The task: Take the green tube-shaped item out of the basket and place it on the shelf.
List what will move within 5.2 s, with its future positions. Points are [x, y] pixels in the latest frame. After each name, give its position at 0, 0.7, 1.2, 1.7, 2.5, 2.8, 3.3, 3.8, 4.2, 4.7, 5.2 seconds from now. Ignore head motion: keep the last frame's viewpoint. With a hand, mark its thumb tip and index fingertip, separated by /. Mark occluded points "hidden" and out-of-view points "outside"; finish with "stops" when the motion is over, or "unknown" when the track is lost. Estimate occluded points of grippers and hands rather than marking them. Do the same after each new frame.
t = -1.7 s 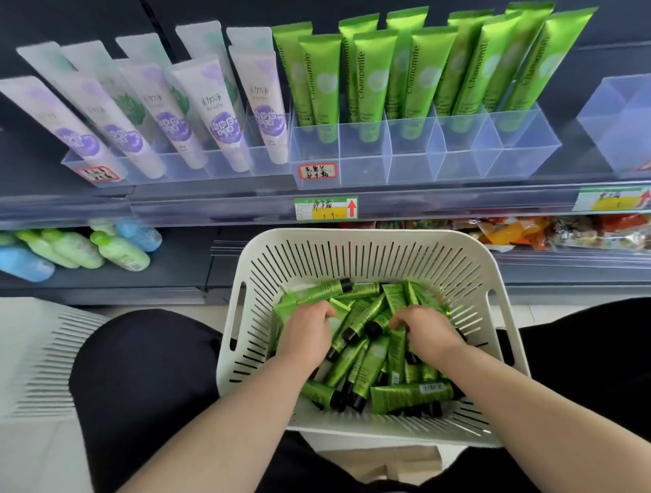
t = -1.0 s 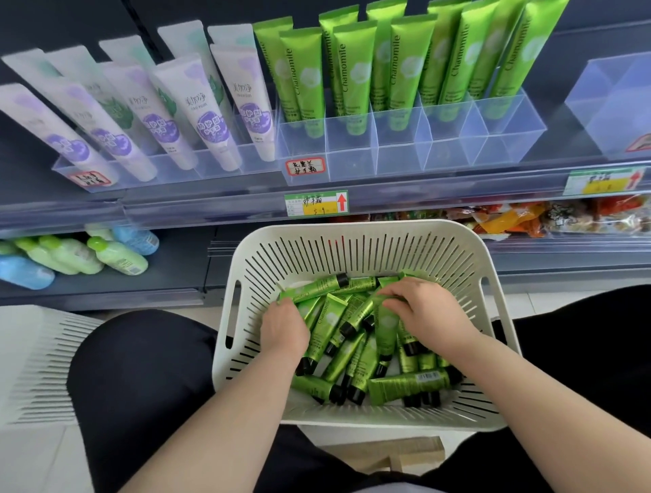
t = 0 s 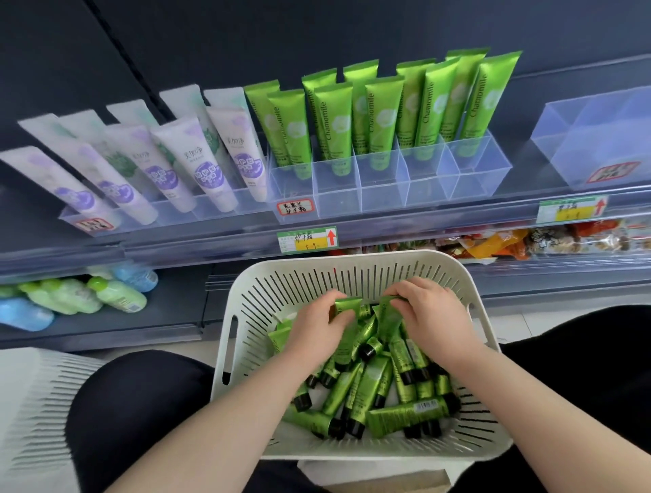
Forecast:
green tube with black cap: [389, 320] [513, 114] [500, 122] [500, 137] [506, 127] stops
green tube with black cap: [348, 330] [452, 148] [500, 39] [512, 86] [479, 120] stops
left hand: [355, 310]/[353, 303] [424, 97]/[425, 88] outside [497, 32]/[515, 29] [457, 86]/[470, 79] [398, 193]/[408, 178] [337, 311]/[342, 300] [320, 327]/[324, 315] [330, 327]/[332, 315] [357, 328]/[365, 314] [360, 330]/[358, 316]
right hand: [394, 299]/[384, 295] [575, 34]/[549, 31] [536, 63]/[516, 58] [551, 72]/[533, 64] [503, 129]/[490, 122] [450, 217]/[435, 205] [408, 312]/[386, 297] [371, 328]/[374, 305] [392, 337]/[377, 315] [405, 304]/[398, 291] [409, 299]/[400, 287]

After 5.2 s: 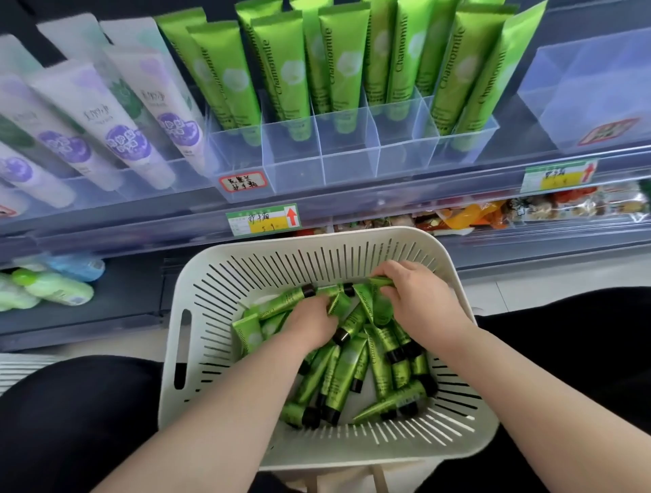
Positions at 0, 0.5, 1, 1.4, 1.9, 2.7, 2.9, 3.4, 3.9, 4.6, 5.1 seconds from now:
green tube with black cap: [381, 302] [378, 296] [441, 167] [421, 70] [424, 98] [427, 98] [427, 104] [431, 92] stops
green tube with black cap: [339, 300] [325, 303] [349, 173] [352, 83] [377, 40] [395, 86] [395, 83] stops
green tube with black cap: hidden hidden hidden hidden hidden hidden hidden hidden hidden [372, 303] [394, 311]
left hand: [332, 314]/[330, 298] [323, 280]/[321, 270] [336, 119]/[344, 90] outside outside [380, 5]/outside outside [317, 189]/[334, 169] [300, 298]/[310, 286] [307, 318]/[315, 307] [336, 303]/[339, 291]
right hand: [382, 282]/[372, 269] [378, 276]/[371, 258] [475, 118]/[458, 90] outside [454, 42]/[422, 6] [494, 61]/[465, 34] [471, 88]/[445, 62] [384, 212]/[358, 197] [398, 295]/[372, 279] [383, 321]/[383, 292] [398, 283]/[391, 267]

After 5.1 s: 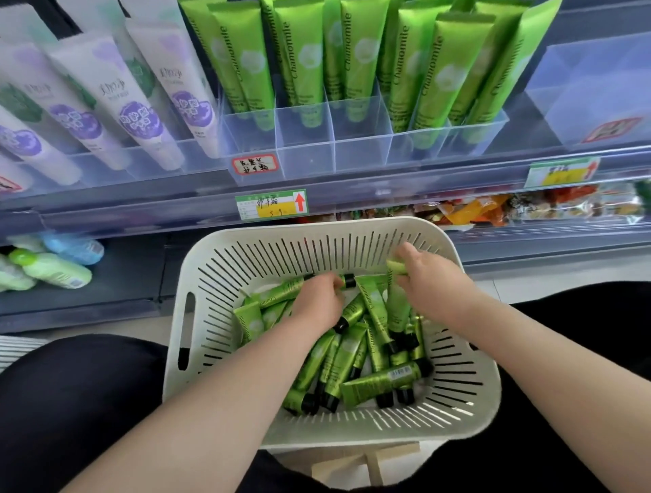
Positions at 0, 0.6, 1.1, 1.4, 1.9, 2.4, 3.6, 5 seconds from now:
green tube with black cap: [398, 300] [393, 287] [396, 299] [403, 292] [392, 274] [412, 83] [377, 99] [383, 87]
green tube with black cap: hidden hidden [383, 333] [381, 320] [339, 276] [328, 137] [350, 80] [345, 78]
left hand: [338, 292]/[342, 281] [364, 285]/[365, 281] [372, 288]/[371, 295] [365, 291]/[363, 289] [333, 247]/[341, 239] [298, 74]/[318, 35] [335, 16]/outside [291, 289]/[300, 278]
right hand: [402, 273]/[396, 257] [410, 288]/[392, 266] [412, 284]/[395, 266] [418, 278]/[402, 257] [406, 256]/[386, 232] outside [443, 75]/[413, 26] [381, 292]/[353, 275]

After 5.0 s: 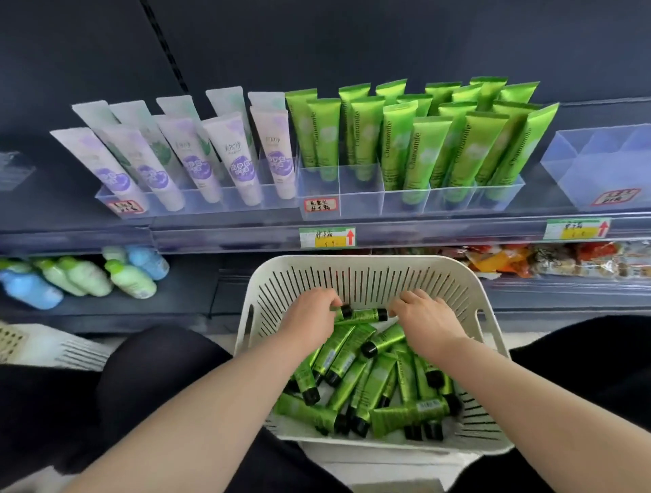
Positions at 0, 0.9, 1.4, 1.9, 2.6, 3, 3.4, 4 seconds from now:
green tube with black cap: [384, 340] [384, 340] [379, 344] [378, 348] [372, 338] [377, 341] [386, 332] [410, 269]
green tube with black cap: [349, 352] [349, 352] [349, 352] [349, 352] [349, 352] [348, 335] [354, 336] [352, 263]
left hand: [333, 311]/[341, 303] [325, 324]/[333, 318] [323, 328]/[331, 320] [306, 331]/[313, 314] [321, 342]/[320, 324] [339, 340]/[330, 321] [353, 339]/[347, 338] [350, 229]/[355, 218]
right hand: [413, 322]/[388, 305] [369, 360]/[360, 360] [371, 347]/[394, 323] [379, 343]/[408, 317] [369, 316]/[368, 306] [376, 314]/[372, 305] [384, 310]/[378, 303] [416, 245]/[405, 233]

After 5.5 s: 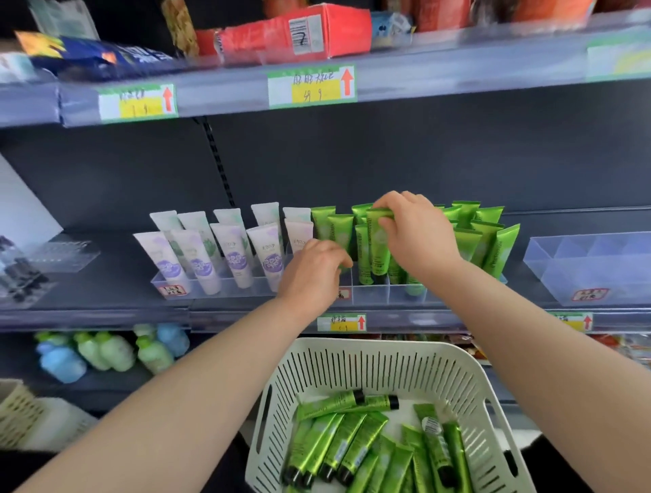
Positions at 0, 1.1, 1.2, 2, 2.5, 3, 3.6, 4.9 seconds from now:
green tube with black cap: [379, 244] [375, 262] stops
green tube with black cap: hidden hidden hidden [391, 485] [390, 460] [414, 444] [411, 434] [381, 273]
green tube with black cap: hidden hidden hidden hidden hidden [376, 423] [375, 424] [332, 253]
left hand: [335, 266]/[351, 261] [338, 329]/[354, 324] [338, 346]/[355, 341] [340, 417]/[349, 412] [336, 446]/[351, 436] [356, 436]/[378, 432] [370, 442]/[373, 446] [326, 215]/[333, 215]
right hand: [385, 214]/[379, 201] [389, 322]/[379, 310] [393, 349]/[382, 337] [399, 455]/[403, 436] [393, 432]/[388, 419] [417, 417]/[409, 404] [413, 409]/[406, 400] [383, 243]/[375, 235]

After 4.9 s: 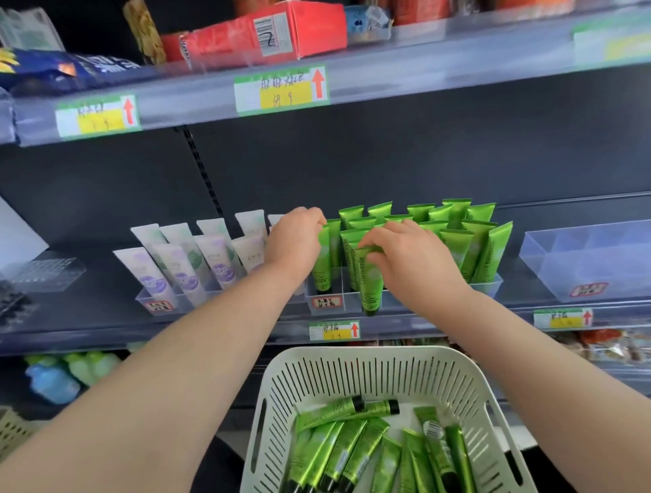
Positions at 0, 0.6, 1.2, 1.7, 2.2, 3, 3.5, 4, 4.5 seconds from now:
green tube with black cap: [370, 280] [342, 253] [330, 266] [331, 254] stops
clear plastic divider tray: [399, 295] [399, 295] [399, 295] [399, 295] [403, 298] [402, 288] [400, 263] [396, 245] [395, 240]
left hand: [311, 221]/[320, 220] [301, 233]/[310, 223] [288, 269]/[301, 261] [314, 290]/[331, 278] [379, 327]/[374, 284] [390, 318]/[378, 274] [400, 292]/[378, 254] [397, 272]/[376, 237] [397, 267]/[376, 233]
right hand: [370, 250]/[362, 242] [341, 220]/[333, 210] [329, 244]/[320, 236] [384, 271]/[366, 251] [432, 317]/[438, 275] [431, 302]/[441, 272] [421, 278]/[435, 250] [416, 259]/[430, 235] [415, 256]/[430, 229]

